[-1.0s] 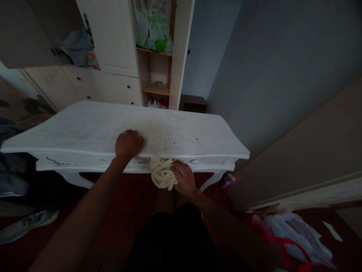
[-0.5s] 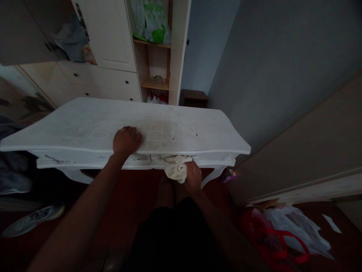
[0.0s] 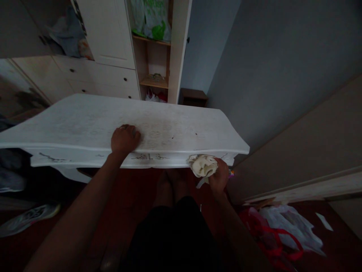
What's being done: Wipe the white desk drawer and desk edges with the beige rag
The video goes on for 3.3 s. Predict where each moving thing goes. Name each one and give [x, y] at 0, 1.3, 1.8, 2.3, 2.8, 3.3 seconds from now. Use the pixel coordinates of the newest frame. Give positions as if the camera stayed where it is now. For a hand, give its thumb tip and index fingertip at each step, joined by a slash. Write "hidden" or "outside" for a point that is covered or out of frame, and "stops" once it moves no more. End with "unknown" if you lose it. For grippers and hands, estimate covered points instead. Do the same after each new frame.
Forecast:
beige rag: [204, 166] [198, 170] [212, 163] [193, 166] [190, 123] [197, 126]
right hand: [209, 168]/[212, 159] [205, 173]/[201, 166] [217, 166]/[224, 157] [204, 162]/[202, 153] [195, 131]/[196, 119] [224, 119]/[221, 124]

